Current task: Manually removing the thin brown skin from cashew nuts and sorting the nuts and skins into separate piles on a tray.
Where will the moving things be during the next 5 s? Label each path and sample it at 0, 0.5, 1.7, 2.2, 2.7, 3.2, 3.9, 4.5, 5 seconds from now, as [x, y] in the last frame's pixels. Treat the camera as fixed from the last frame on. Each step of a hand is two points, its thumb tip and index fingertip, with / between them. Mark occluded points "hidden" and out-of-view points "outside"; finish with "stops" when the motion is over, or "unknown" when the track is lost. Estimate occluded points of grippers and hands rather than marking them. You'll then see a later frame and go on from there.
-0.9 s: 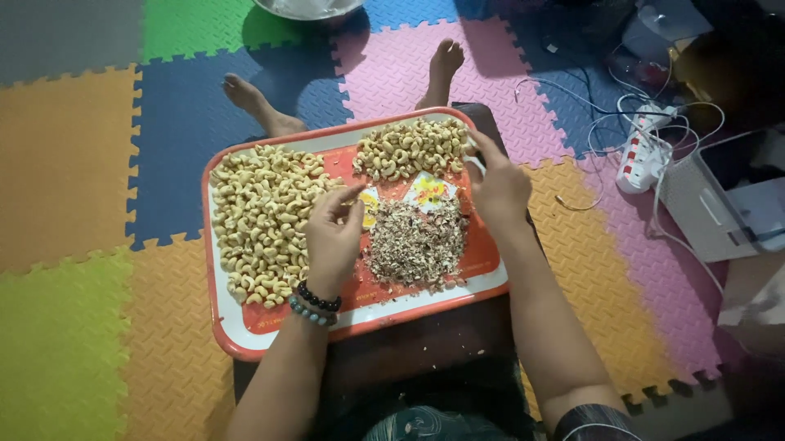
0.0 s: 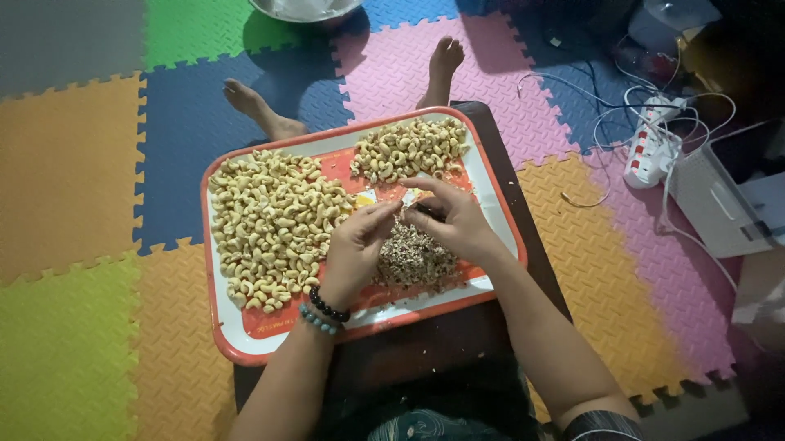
cashew nut: [404, 208] [384, 210] [388, 212] [389, 214] [387, 212] [387, 215] hidden hidden hidden
small dark peeling knife: [428, 211] [424, 224] [425, 227] [436, 230] [436, 229] [439, 228] [443, 204] [456, 180] [427, 218]
left hand: [391, 221]/[401, 202] [376, 212]/[380, 203] [388, 221]/[386, 201] [394, 220]/[390, 207] [391, 219]/[390, 207] [390, 218]/[392, 205] [367, 207]/[376, 208] [367, 202]/[376, 204] [394, 221]/[395, 211]
right hand: [409, 216]/[403, 179] [403, 220]/[390, 199] [400, 219]/[391, 201] [400, 215]/[389, 201] [400, 214]/[386, 201] [400, 218]/[391, 204] [425, 201]/[412, 192] [448, 186]/[445, 173] [403, 222]/[402, 194]

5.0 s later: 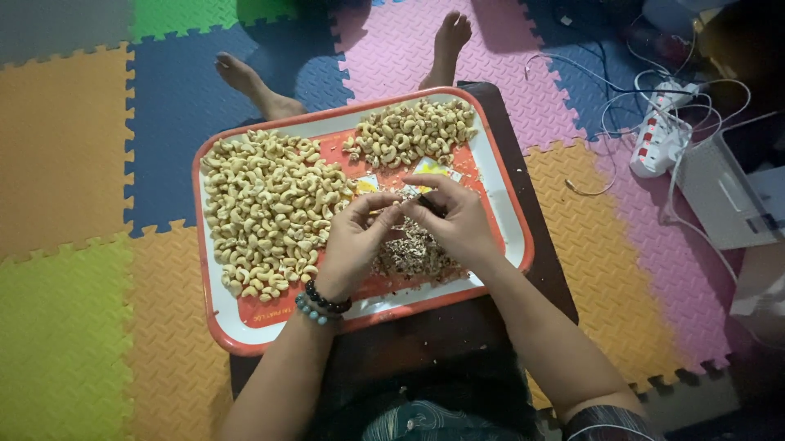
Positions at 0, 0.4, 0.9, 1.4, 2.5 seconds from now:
small dark peeling knife: [430, 205] [434, 214] [434, 216] [448, 215] [432, 215]
right hand: [405, 209]/[405, 179] [409, 210]/[399, 187] stops

